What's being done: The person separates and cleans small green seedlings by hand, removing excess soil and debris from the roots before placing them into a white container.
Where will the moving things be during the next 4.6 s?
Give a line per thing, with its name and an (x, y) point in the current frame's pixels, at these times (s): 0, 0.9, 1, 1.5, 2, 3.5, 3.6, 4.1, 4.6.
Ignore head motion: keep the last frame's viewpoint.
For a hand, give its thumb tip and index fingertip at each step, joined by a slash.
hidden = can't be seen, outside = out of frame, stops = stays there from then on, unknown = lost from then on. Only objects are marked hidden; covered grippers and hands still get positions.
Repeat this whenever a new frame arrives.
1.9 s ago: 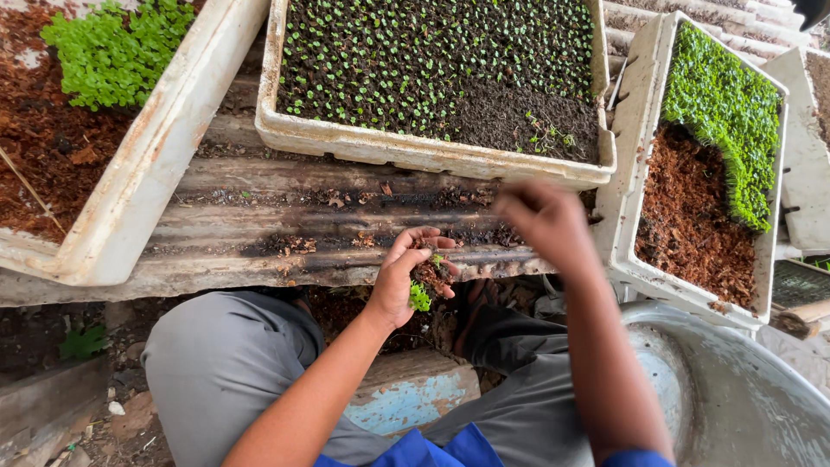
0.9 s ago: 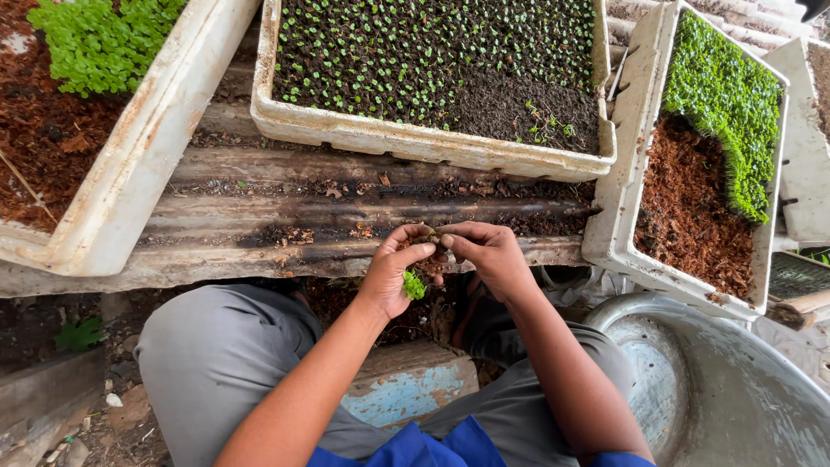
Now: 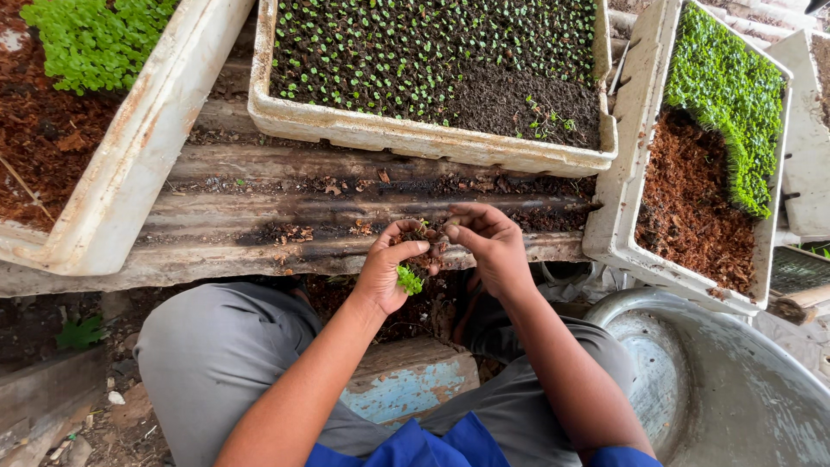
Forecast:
left hand: (428, 245)/(419, 228) (439, 249)/(438, 242) (441, 251)/(440, 243) (435, 249)/(439, 241) (435, 256)/(440, 247) (437, 259)/(429, 236) (435, 257)/(427, 236) (425, 246)/(422, 237) (431, 246)/(425, 237)
right hand: (448, 230)/(455, 208) (444, 241)/(445, 240) (443, 241)/(444, 240) (438, 251)/(439, 237) (447, 244)/(448, 240) (445, 252)/(441, 241) (441, 249)/(441, 241) (443, 244)/(445, 240) (451, 239)/(451, 232)

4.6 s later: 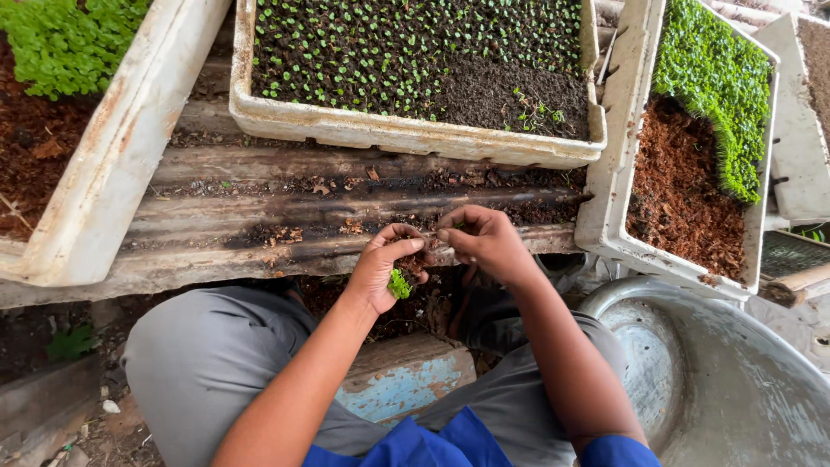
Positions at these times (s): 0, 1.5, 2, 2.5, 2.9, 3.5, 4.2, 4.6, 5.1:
clump of green seedlings with soil: (405, 276) (425, 284) (457, 249) (426, 246) (410, 235) (418, 247) (399, 235) stops
left hand: (422, 242)/(415, 233) (399, 222)/(440, 237) (427, 243)/(426, 254) (449, 261)/(433, 224) (429, 256)/(418, 224) (441, 267)/(432, 233) (421, 248)/(418, 222) stops
right hand: (441, 235)/(441, 228) (430, 311)/(410, 249) (444, 281)/(442, 231) (440, 263)/(438, 234) (441, 262)/(437, 254) (438, 248)/(440, 239) (435, 245)/(434, 237) (439, 244)/(437, 234) (430, 248)/(428, 237)

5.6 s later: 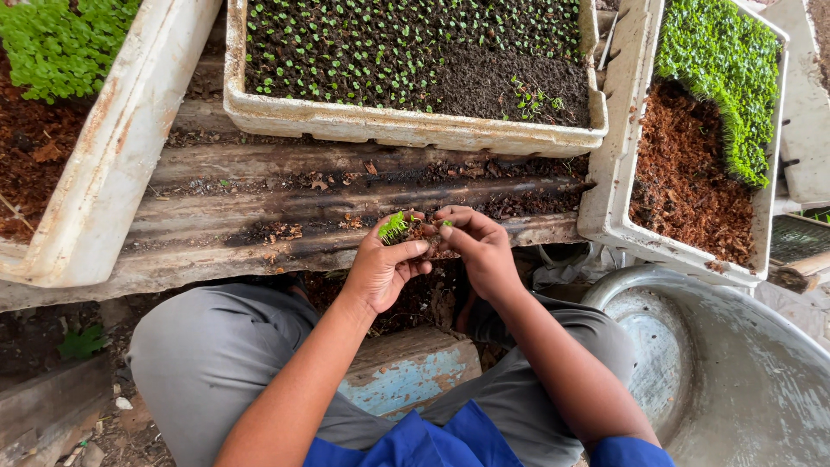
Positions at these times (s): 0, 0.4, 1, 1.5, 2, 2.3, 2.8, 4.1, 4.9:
clump of green seedlings with soil: (399, 230) (414, 237) (400, 233) (411, 240) (414, 241) (416, 245) (414, 240) (398, 234) (398, 233)
small sprig of green seedlings: (446, 224) (466, 215) (457, 222) (463, 221) (456, 236) (453, 239) (454, 237) (449, 227) (445, 226)
left hand: (426, 246)/(421, 216) (441, 262)/(431, 220) (426, 241)/(423, 222) (436, 262)/(429, 228) (435, 263)/(428, 224) (435, 266)/(428, 218) (423, 260)/(419, 210) (419, 239)/(415, 227) (420, 241)/(415, 227)
right hand: (441, 230)/(439, 225) (461, 222)/(455, 210) (443, 228)/(440, 224) (454, 229)/(449, 222) (432, 250)/(433, 238) (427, 251)/(426, 238) (432, 252)/(432, 239) (438, 234)/(438, 231) (432, 233)/(431, 228)

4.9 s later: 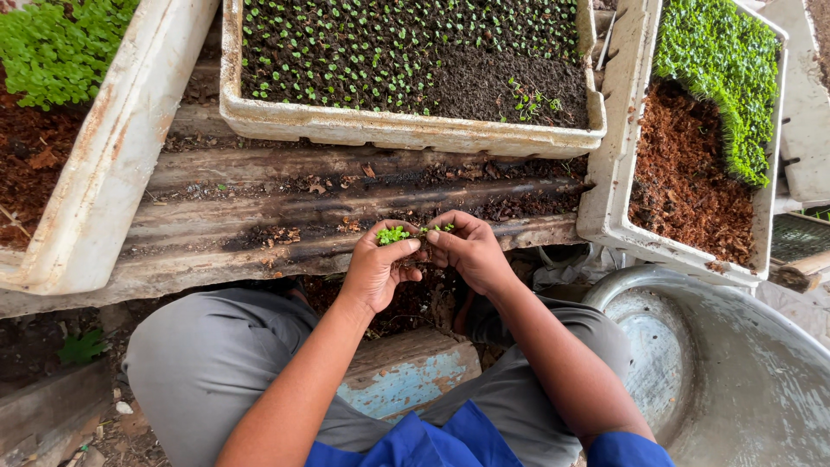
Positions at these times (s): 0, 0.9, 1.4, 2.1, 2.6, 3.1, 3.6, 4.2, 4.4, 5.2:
clump of green seedlings with soil: (396, 236) (394, 234) (392, 233) (397, 235) (393, 237) (388, 234) (391, 237) (413, 240) (418, 244) (421, 247)
small sprig of green seedlings: (442, 228) (440, 229) (445, 226) (444, 229) (453, 227) (452, 224) (450, 228) (572, 98) (552, 106) (552, 106)
left hand: (418, 243)/(413, 229) (415, 238)/(406, 231) (413, 235)/(405, 229) (424, 239)/(409, 229) (418, 240)/(410, 231) (410, 236)/(405, 226) (416, 242)/(411, 230) (435, 260)/(433, 229) (435, 263)/(436, 222) (440, 264)/(422, 213)
right hand: (430, 236)/(429, 230) (422, 238)/(424, 233) (429, 232)/(432, 231) (421, 238)/(418, 226) (427, 228)/(426, 226) (429, 228)/(429, 225) (426, 238)/(428, 234) (561, 114)/(558, 103) (571, 92)/(571, 79) (431, 265)/(432, 244)

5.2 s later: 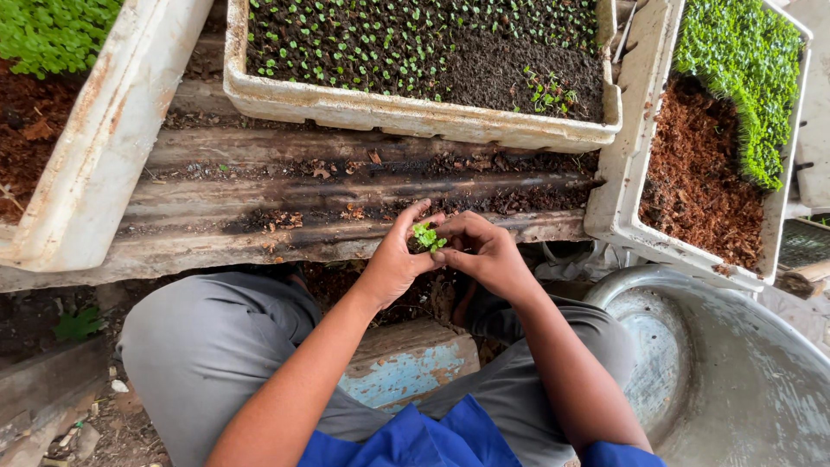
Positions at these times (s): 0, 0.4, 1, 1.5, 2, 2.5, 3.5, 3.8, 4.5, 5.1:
clump of green seedlings with soil: (425, 237) (427, 229) (412, 230) (410, 229) (422, 231) (426, 233) (418, 227) (425, 232) (416, 225) (410, 229)
left hand: (444, 255)/(428, 203) (440, 249)/(437, 223) (433, 246)/(428, 222) (431, 247)/(426, 226) (445, 249)/(440, 221) (435, 250)/(421, 204) (433, 248)/(430, 213) (434, 257)/(426, 207) (430, 234)/(432, 224) (424, 237)/(429, 226)
right hand: (435, 256)/(437, 235) (441, 236)/(443, 231) (448, 229)/(448, 227) (459, 219)/(459, 212) (584, 85)/(612, 62) (434, 255)/(437, 234) (470, 218)/(468, 213) (469, 228)/(454, 219) (446, 233)/(445, 226) (443, 240)/(441, 235)

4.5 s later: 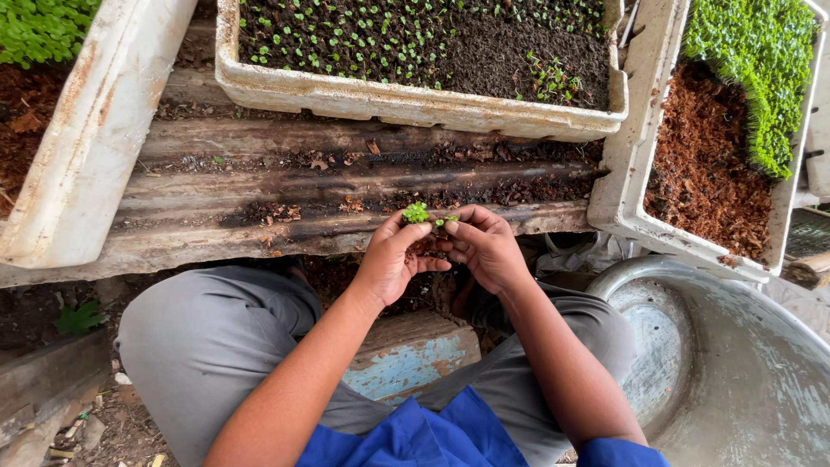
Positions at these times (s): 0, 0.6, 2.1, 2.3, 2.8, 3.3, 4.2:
right hand: (447, 226)/(446, 219) (444, 233)/(442, 227) (439, 228)/(438, 221) (450, 223)/(450, 217) (444, 228)/(443, 217) (436, 229)/(438, 222) (556, 148)/(554, 140)

